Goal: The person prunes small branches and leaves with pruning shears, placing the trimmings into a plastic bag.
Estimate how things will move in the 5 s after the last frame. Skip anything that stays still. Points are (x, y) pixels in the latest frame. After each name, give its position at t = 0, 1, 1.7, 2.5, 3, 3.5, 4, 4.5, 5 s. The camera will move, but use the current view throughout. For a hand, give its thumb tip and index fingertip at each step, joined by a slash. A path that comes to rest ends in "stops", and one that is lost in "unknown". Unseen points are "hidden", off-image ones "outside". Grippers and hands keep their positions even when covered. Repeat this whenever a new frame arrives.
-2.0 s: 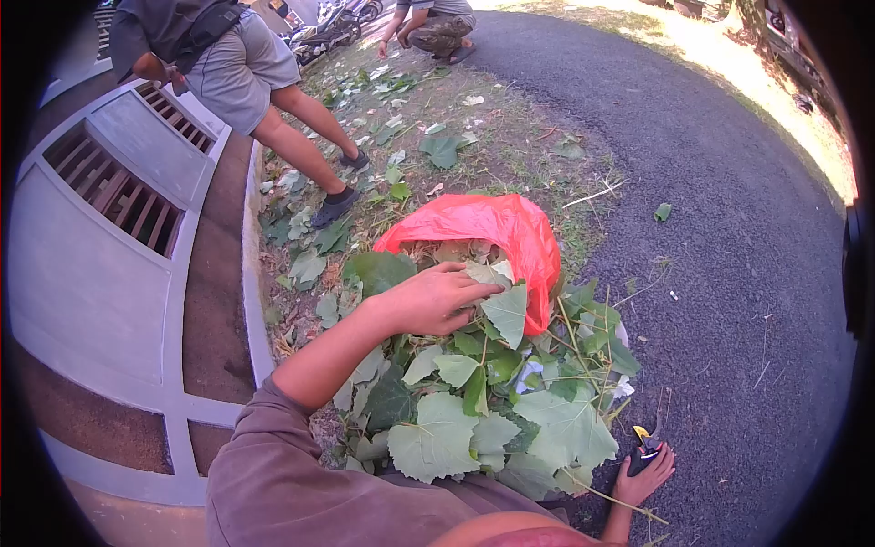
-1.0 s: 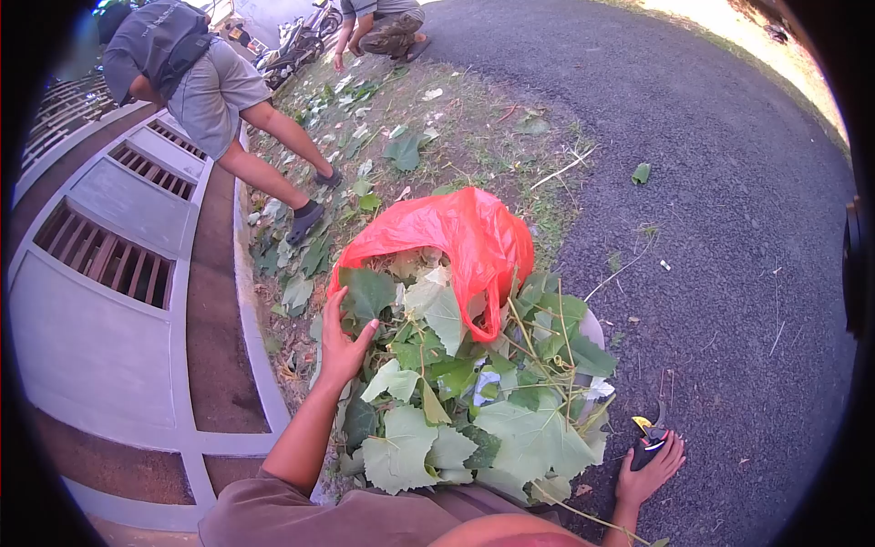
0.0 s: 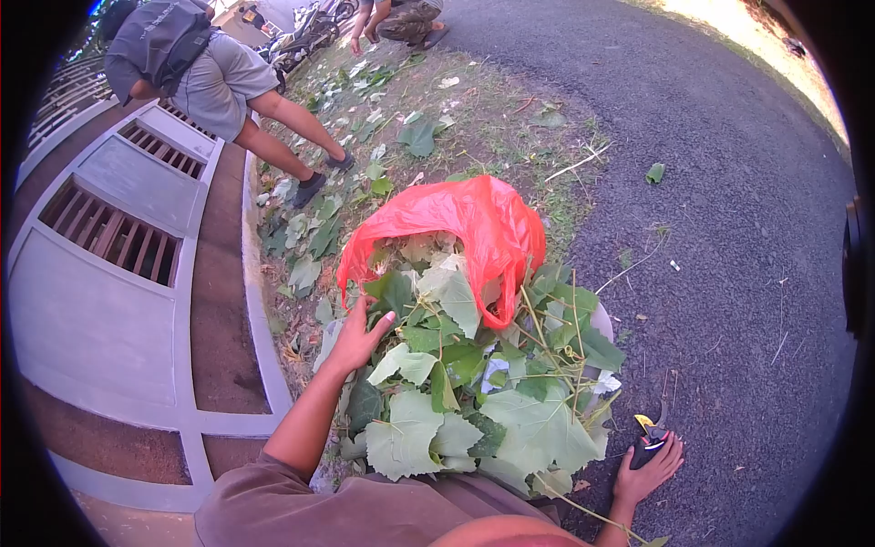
black pruning shears: (652, 438) (652, 438) (652, 438) (467, 364) (441, 287) (459, 293) (462, 295) (435, 319) (446, 283)
bunch of leafy vine cuttings: (407, 306) (446, 263) (484, 253) (471, 232) (462, 237) (445, 246) (443, 247) (447, 257) (446, 262)
left hand: (387, 320)/(376, 304) (434, 284)/(403, 237) (440, 304)/(383, 230) (380, 248)/(387, 232) (383, 265)/(381, 238) (377, 275)/(371, 243) (372, 257)/(367, 238) (369, 245)/(364, 230) (380, 266)/(376, 237)
right hand: (637, 451)/(675, 434) (634, 451)/(672, 436) (661, 458)/(687, 440) (415, 396)/(442, 361) (383, 290)/(407, 306) (415, 300)/(433, 306) (423, 303)/(432, 308) (395, 333)/(400, 338) (409, 289)/(414, 297)

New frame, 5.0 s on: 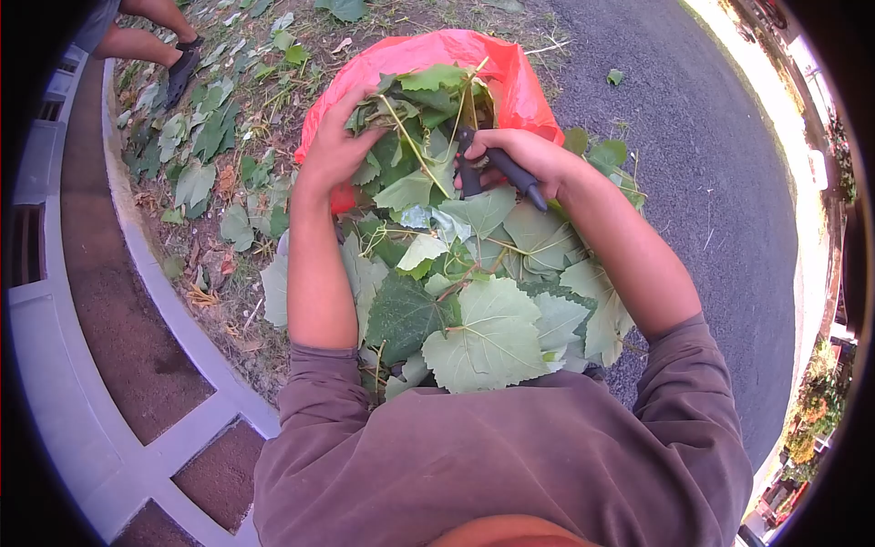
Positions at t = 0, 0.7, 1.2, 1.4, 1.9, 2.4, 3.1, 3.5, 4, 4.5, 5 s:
black pruning shears: (477, 148) (484, 138) (467, 154) (464, 152) (456, 171) (462, 172) (486, 184) (467, 161) (462, 154) (447, 163) (454, 159)
bunch of leafy vine cuttings: (414, 130) (409, 125) (399, 123) (380, 116) (394, 128) (400, 150) (384, 131) (388, 145) (387, 143) (359, 120) (386, 140)
left hand: (385, 125)/(375, 86) (387, 122)/(392, 103) (375, 109)/(382, 98) (349, 97)/(351, 78) (365, 116)/(372, 99) (388, 138)/(387, 135) (353, 113)/(359, 103) (365, 129)/(369, 126) (374, 127)/(374, 122) (313, 106)/(333, 102) (361, 123)/(366, 118)
right hand: (466, 151)/(460, 163) (464, 145)/(460, 161) (442, 170)/(450, 177) (442, 171)/(448, 179) (437, 171)/(433, 179) (440, 167)/(430, 173) (481, 212)/(481, 202) (451, 186)/(458, 182) (432, 171)/(434, 172) (442, 179)/(422, 179) (439, 172)/(436, 176)

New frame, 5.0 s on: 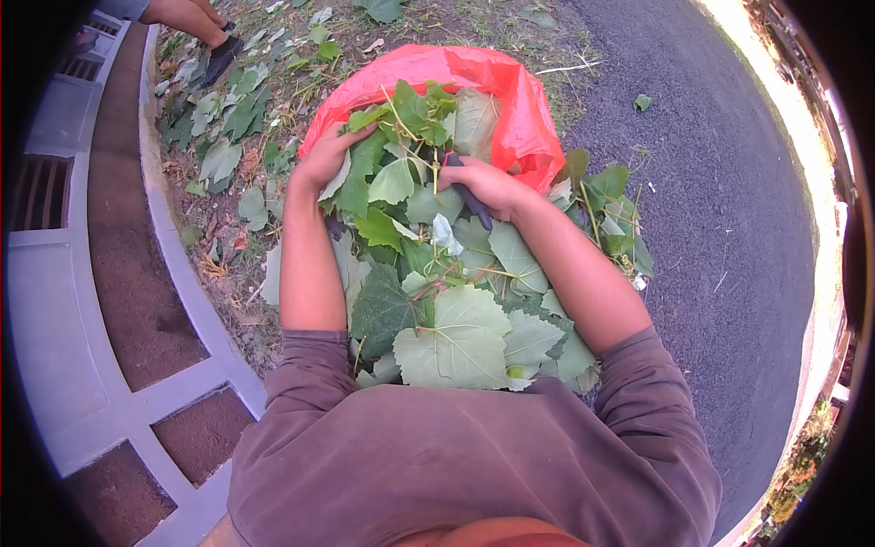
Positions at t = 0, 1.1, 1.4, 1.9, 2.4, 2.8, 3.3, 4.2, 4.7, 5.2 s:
black pruning shears: (455, 168) (452, 168) (450, 168) (458, 162) (445, 163) (452, 165) (453, 152) (442, 179) (452, 146) (481, 142)
bunch of leafy vine cuttings: (392, 144) (398, 126) (402, 140) (410, 134) (398, 126) (414, 138) (374, 114) (367, 102) (372, 90) (373, 100)
left hand: (369, 126)/(377, 120) (369, 95)/(376, 90) (385, 115)/(391, 106) (398, 118)/(402, 108) (374, 103)/(380, 94) (408, 131)/(413, 123) (333, 84)/(344, 81) (316, 85)/(324, 80) (329, 87)/(310, 85) (324, 85)/(295, 94)
right hand: (435, 180)/(433, 183) (433, 179)/(427, 186) (435, 178)/(433, 183) (434, 166)/(430, 174) (427, 176)/(419, 179) (429, 180)/(422, 183) (436, 159)/(427, 167) (424, 197)/(419, 197) (444, 157)/(426, 154) (449, 169)/(445, 120)

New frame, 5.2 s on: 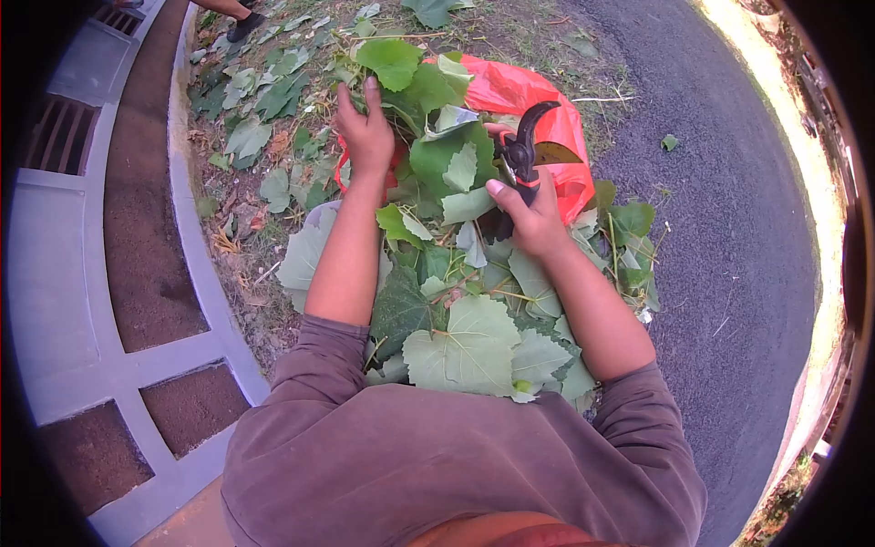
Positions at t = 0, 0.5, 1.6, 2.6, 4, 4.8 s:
black pruning shears: (522, 163) (464, 179) (470, 184) (493, 159) (480, 161) (485, 159)
bunch of leafy vine cuttings: (418, 104) (434, 92) (434, 99) (453, 99) (426, 99) (420, 90)
left hand: (374, 81)/(341, 85) (420, 90)/(407, 88) (405, 88)/(394, 81) (423, 130)/(443, 112) (400, 97)/(400, 88) (388, 94)/(384, 85)
right hand: (489, 184)/(490, 136) (454, 198)/(445, 187) (457, 193)/(447, 203) (477, 176)/(482, 178) (469, 168)/(458, 179) (465, 170)/(478, 179)

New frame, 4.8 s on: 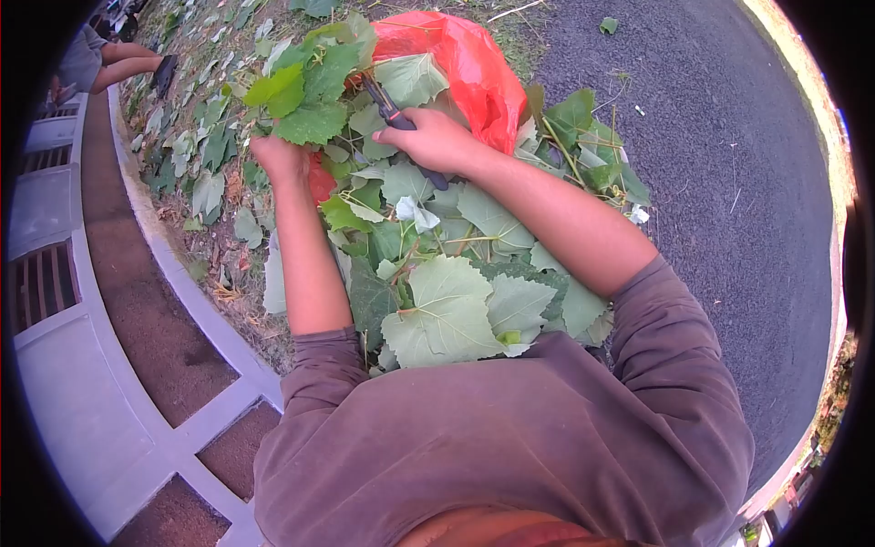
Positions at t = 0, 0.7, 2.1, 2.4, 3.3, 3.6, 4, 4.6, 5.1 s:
bunch of leafy vine cuttings: (309, 85) (304, 88) (336, 91) (319, 85) (336, 90) (328, 89) (287, 89) (336, 91) (321, 86)
left hand: (280, 105)/(275, 98) (273, 107)/(266, 101) (305, 103)/(301, 99) (297, 107)/(292, 94) (310, 102)/(304, 89) (301, 104)/(298, 91) (270, 110)/(272, 99) (313, 102)/(319, 90) (298, 104)/(302, 89)
right hand: (376, 139)/(401, 139) (373, 133)/(382, 148) (373, 135)/(386, 150) (373, 141)/(394, 155) (377, 134)/(398, 150) (372, 143)/(404, 152) (372, 148)/(392, 160) (370, 134)/(381, 152) (371, 142)/(396, 154)

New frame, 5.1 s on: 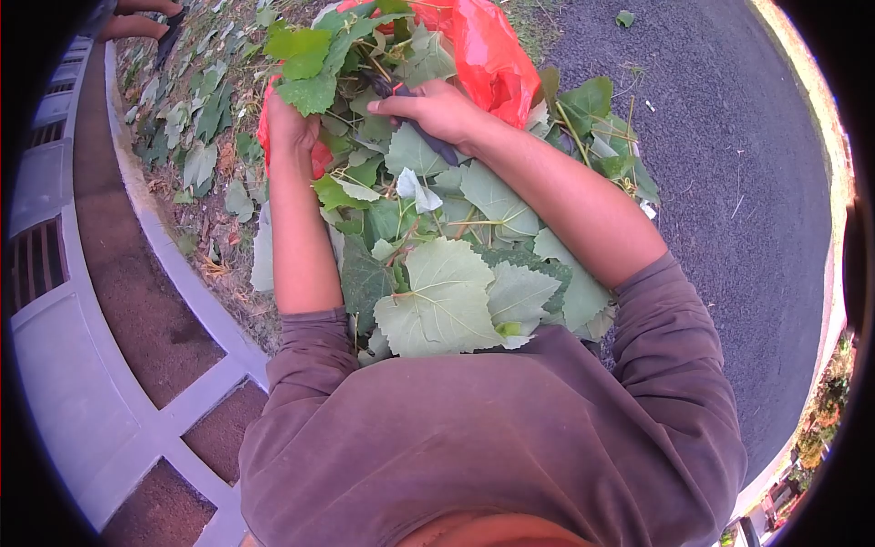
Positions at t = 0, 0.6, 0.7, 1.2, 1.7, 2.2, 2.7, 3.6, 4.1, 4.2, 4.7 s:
black pruning shears: (398, 97) (383, 120) (381, 119) (405, 113) (386, 114) (409, 91) (390, 107) (401, 91) (395, 88) (399, 86) (385, 114)
bunch of leafy vine cuttings: (323, 55) (293, 56) (304, 55) (358, 47) (299, 54) (337, 46) (292, 46) (349, 32) (325, 35) (317, 37) (309, 38)
left hand: (298, 72)/(303, 57) (279, 75)/(281, 64) (286, 72)/(285, 60) (333, 70)/(331, 64) (281, 76)/(273, 71) (317, 62)/(308, 56) (268, 73)/(263, 67) (345, 62)/(336, 56) (306, 62)/(298, 55) (300, 67)/(291, 62) (287, 67)/(293, 71)
right hand: (373, 114)/(399, 129) (367, 139)/(384, 150) (365, 139)/(387, 149) (378, 101)/(379, 108) (368, 126)/(390, 140) (380, 103)/(402, 119) (370, 128)/(392, 137) (377, 105)/(394, 121) (374, 99)/(387, 117) (376, 94)/(386, 115) (370, 135)/(396, 132)

